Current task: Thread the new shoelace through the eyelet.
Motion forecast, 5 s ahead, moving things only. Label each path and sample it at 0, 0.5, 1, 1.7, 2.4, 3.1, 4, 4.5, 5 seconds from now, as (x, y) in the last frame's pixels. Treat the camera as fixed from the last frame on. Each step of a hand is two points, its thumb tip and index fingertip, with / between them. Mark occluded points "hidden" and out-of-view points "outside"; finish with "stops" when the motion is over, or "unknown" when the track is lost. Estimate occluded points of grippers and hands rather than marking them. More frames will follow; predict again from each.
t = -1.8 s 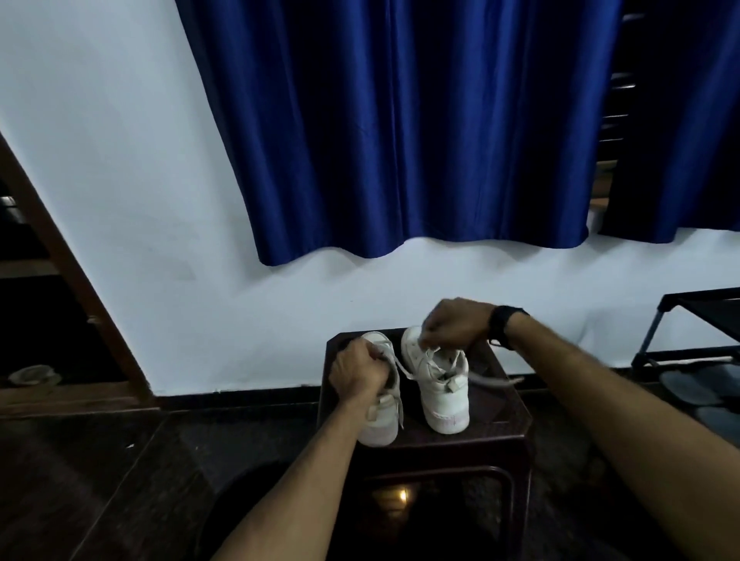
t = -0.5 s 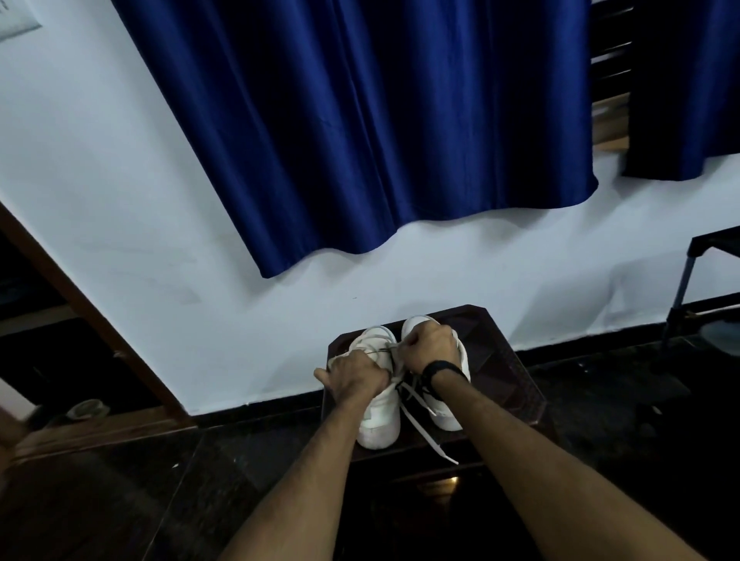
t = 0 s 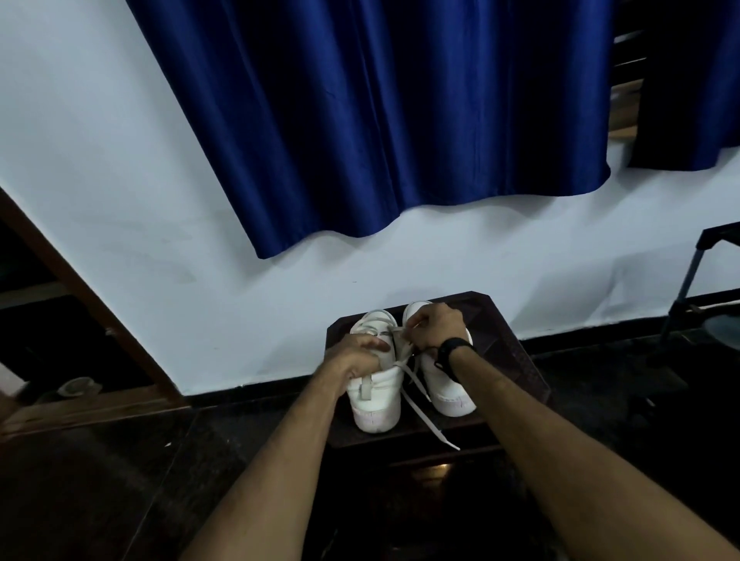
white shoelace: (407, 372) (401, 363) (406, 366) (399, 336) (396, 331) (408, 399) (351, 314) (362, 355) (398, 362)
left hand: (379, 365)/(394, 352) (366, 354)/(361, 345) (361, 345)/(361, 342) (358, 301)/(367, 301) (355, 353)/(365, 333) (351, 346)/(339, 326) (346, 343)/(345, 332) (327, 309)/(338, 311) (378, 368)/(368, 353)
right hand: (405, 330)/(405, 328) (405, 336)/(407, 327) (403, 334)/(406, 327) (409, 331)/(407, 327) (407, 331)/(403, 327) (351, 358)/(361, 335) (359, 279)/(362, 299) (357, 309)/(367, 336) (407, 322)/(405, 327)

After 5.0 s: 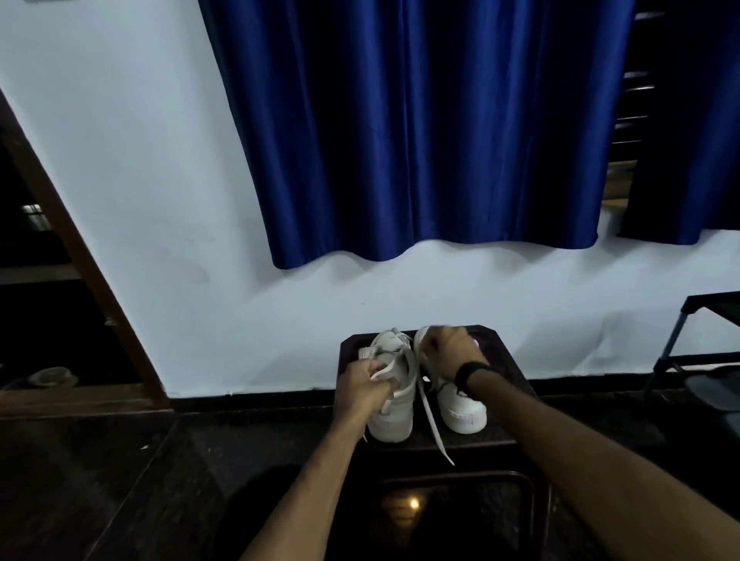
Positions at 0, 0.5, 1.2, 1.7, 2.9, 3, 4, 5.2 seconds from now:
white shoelace: (419, 379) (409, 289) (450, 337) (407, 312) (414, 234) (411, 232) (388, 265) (417, 266)
left hand: (401, 382)/(390, 368) (401, 382)/(385, 364) (401, 341)/(397, 351) (373, 307)/(366, 322) (377, 182)/(394, 175) (378, 193)/(399, 177) (396, 185)/(405, 192) (426, 185)/(441, 193)
right hand: (430, 343)/(427, 348) (427, 254)/(435, 269) (420, 303)/(457, 315) (411, 276)/(407, 291) (410, 151)/(413, 179) (410, 150)/(413, 181) (406, 187)/(415, 205) (434, 195)/(442, 189)

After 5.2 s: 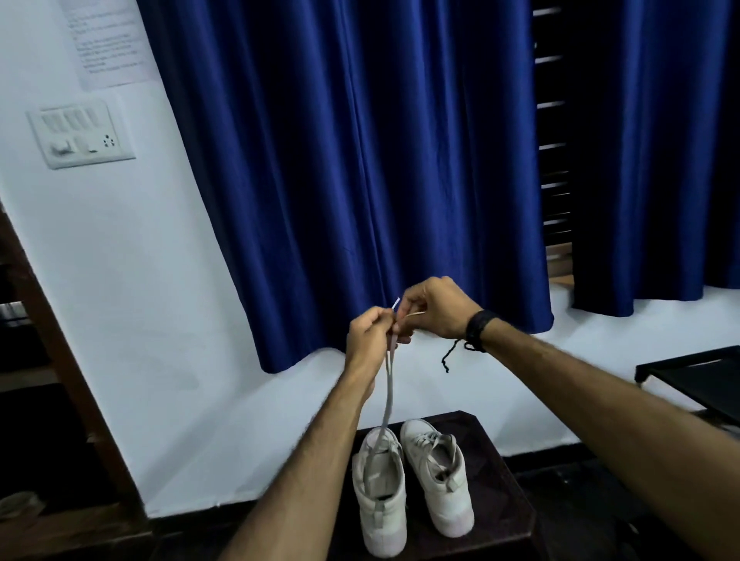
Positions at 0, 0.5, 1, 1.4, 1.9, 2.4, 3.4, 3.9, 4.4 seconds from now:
white shoelace: (388, 387) (389, 393) (382, 394) (394, 345) (422, 400) (416, 370) (389, 358) (384, 434) (388, 433)
left hand: (390, 316)/(401, 323) (393, 312)/(405, 325) (387, 314)/(401, 316) (399, 374)/(395, 391) (402, 460)/(396, 451) (396, 457)/(386, 441) (387, 442)/(378, 445) (375, 436)/(372, 445) (391, 428)/(385, 444)
right hand: (395, 329)/(401, 323) (402, 319)/(412, 312) (391, 313)/(390, 306) (397, 280)/(390, 285) (428, 358)/(431, 364) (427, 314)/(428, 329) (398, 290)/(393, 296) (395, 423)/(398, 429) (393, 454)/(395, 452)

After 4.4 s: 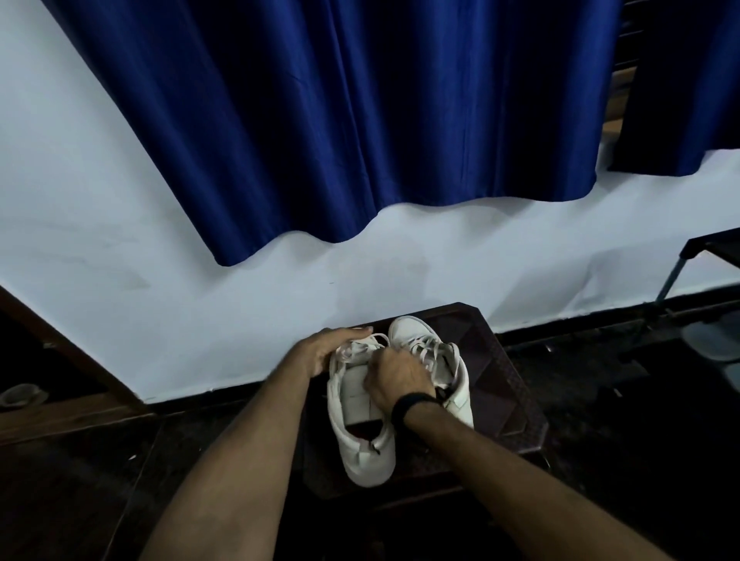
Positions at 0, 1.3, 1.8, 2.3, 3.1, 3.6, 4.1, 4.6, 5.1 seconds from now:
white sneaker: (361, 412) (362, 412) (363, 411) (363, 411) (371, 424) (363, 428) (360, 451) (355, 462) hidden
white shoelace: (370, 344) (355, 307) (324, 305) (327, 221) (364, 287) (346, 307) (296, 300) (270, 305) (293, 171)
left hand: (376, 333)/(369, 348) (352, 314)/(355, 319) (305, 260)/(313, 257) (328, 272)/(335, 264) (384, 383)/(353, 365) (405, 407)/(381, 390) (396, 400)/(376, 374) (390, 390)/(373, 356) (297, 207)/(272, 190)
right hand: (377, 369)/(380, 364) (360, 284)/(343, 284) (350, 261)/(342, 273) (298, 38)/(278, 52) (308, 106)/(320, 123) (324, 221)/(362, 216) (247, 27)/(257, 75) outside/(154, 40) outside

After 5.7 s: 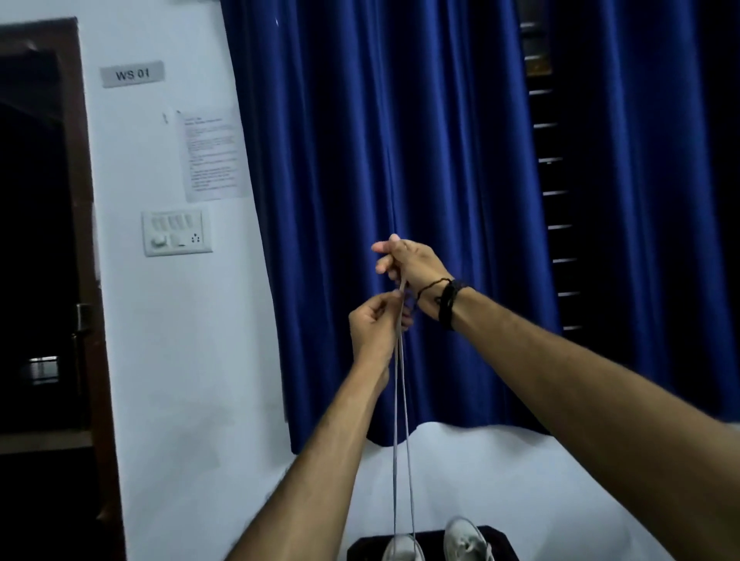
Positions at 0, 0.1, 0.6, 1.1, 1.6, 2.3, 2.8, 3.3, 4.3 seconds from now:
white sneaker: (402, 549) (402, 549) (402, 549) (402, 549) (402, 549) outside outside outside outside
white shoelace: (400, 393) (400, 393) (389, 397) (377, 406) (358, 445) outside outside outside outside
left hand: (398, 293)/(409, 300) (398, 294)/(410, 299) (368, 284)/(382, 291) (344, 293)/(360, 304) (332, 319)/(347, 331) (348, 478)/(337, 488) outside outside (386, 555)/outside
right hand: (393, 234)/(375, 249) (393, 234)/(371, 247) (385, 322)/(377, 334) (398, 338)/(395, 340) (378, 429)/(377, 435) outside outside outside (456, 503)/(444, 511)

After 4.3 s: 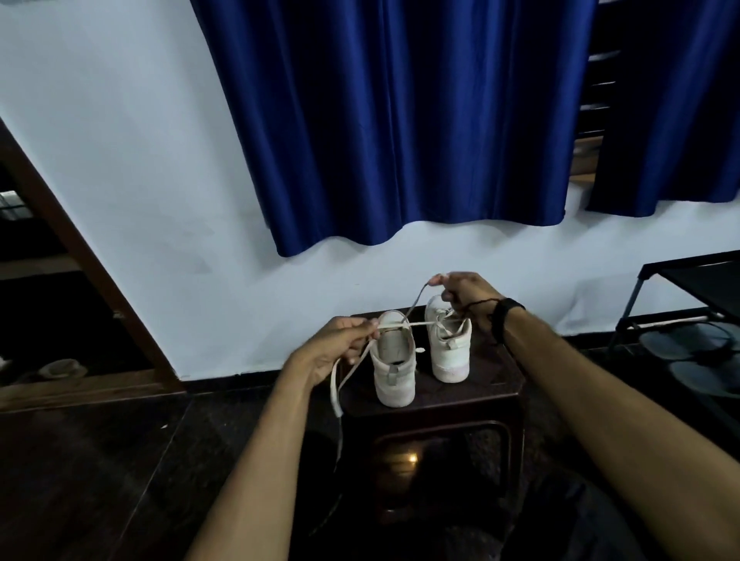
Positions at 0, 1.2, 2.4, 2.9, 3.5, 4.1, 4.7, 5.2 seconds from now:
white shoelace: (387, 327) (423, 366) (424, 392) (422, 400) (419, 403) (419, 402) (371, 352) (347, 335)
left hand: (376, 322)/(378, 338) (383, 320)/(372, 323) (378, 350)/(379, 336) (380, 340)/(381, 338) (374, 338)/(378, 340) (377, 338)/(378, 334) (368, 334)/(374, 332) (292, 334)/(297, 328)
right hand: (443, 279)/(431, 287) (404, 317)/(400, 312) (381, 326)/(382, 325) (389, 330)/(394, 332) (387, 330)/(389, 331) (388, 325)/(390, 328) (389, 321)/(386, 322) (391, 329)/(389, 323)

